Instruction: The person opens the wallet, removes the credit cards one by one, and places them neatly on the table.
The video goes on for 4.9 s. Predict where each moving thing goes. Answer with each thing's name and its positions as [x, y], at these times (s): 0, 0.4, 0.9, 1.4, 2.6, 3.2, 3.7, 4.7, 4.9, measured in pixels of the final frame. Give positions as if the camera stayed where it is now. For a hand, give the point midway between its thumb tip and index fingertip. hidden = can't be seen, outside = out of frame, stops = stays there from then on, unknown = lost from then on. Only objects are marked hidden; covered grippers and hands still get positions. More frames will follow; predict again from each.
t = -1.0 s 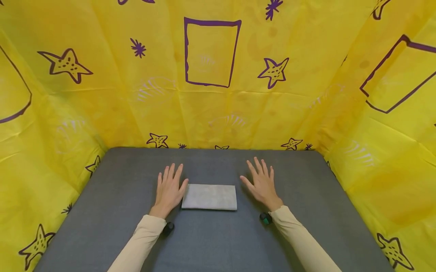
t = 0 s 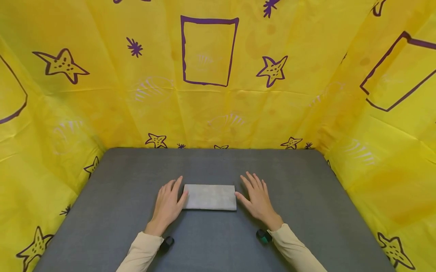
left hand: [181, 185] [182, 191] [182, 198] [183, 202] [183, 192] [184, 185] [183, 181] [182, 176] [182, 174]
right hand: [236, 186] [233, 193] [230, 202] [230, 204] [230, 193] [230, 185] [230, 181] [228, 176] [228, 177]

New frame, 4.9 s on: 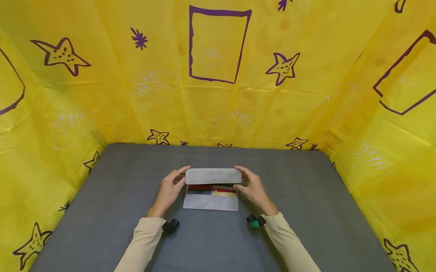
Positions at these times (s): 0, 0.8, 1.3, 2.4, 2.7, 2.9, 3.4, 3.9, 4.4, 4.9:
left hand: [185, 173] [185, 173] [182, 179] [186, 185] [188, 189] [188, 191] [190, 195] [190, 192] stops
right hand: [232, 178] [231, 170] [237, 165] [231, 182] [230, 184] [230, 185] [232, 190] [232, 190] [231, 193] [233, 198]

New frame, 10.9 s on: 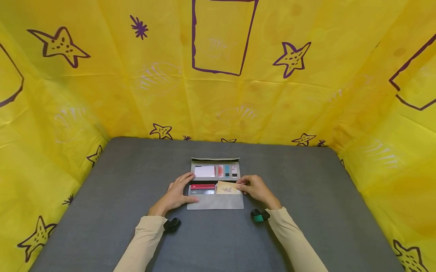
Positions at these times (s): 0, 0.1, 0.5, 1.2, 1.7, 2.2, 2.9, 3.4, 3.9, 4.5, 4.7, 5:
gold credit card: [229, 188] [228, 188] [228, 188] [231, 182] [244, 177] [256, 173] [262, 171] stops
right hand: [235, 188] [234, 188] [233, 184] [236, 178] [249, 172] [262, 168] [267, 166] [263, 172] [264, 171] [256, 176] [251, 180] [244, 184]

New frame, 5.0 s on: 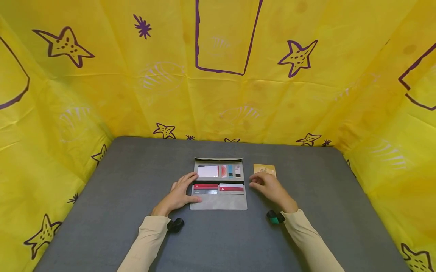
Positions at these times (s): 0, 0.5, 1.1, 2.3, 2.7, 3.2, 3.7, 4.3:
right hand: [248, 184] [240, 190] [238, 188] [239, 188] [239, 187] stops

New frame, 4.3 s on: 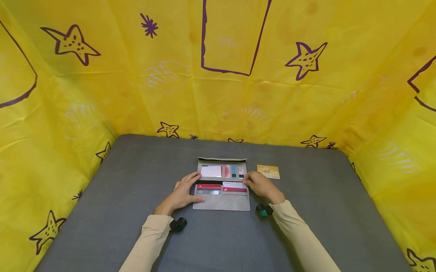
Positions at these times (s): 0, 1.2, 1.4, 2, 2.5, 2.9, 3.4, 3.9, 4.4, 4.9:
pale lavender-white credit card: [234, 185] [234, 183] [235, 183] [235, 183] [235, 183] [235, 181] [237, 181] [242, 179] [256, 175] [273, 172]
right hand: [242, 184] [242, 182] [243, 182] [242, 178] [241, 183] [241, 180] [243, 180] [250, 178] [264, 174] [281, 171]

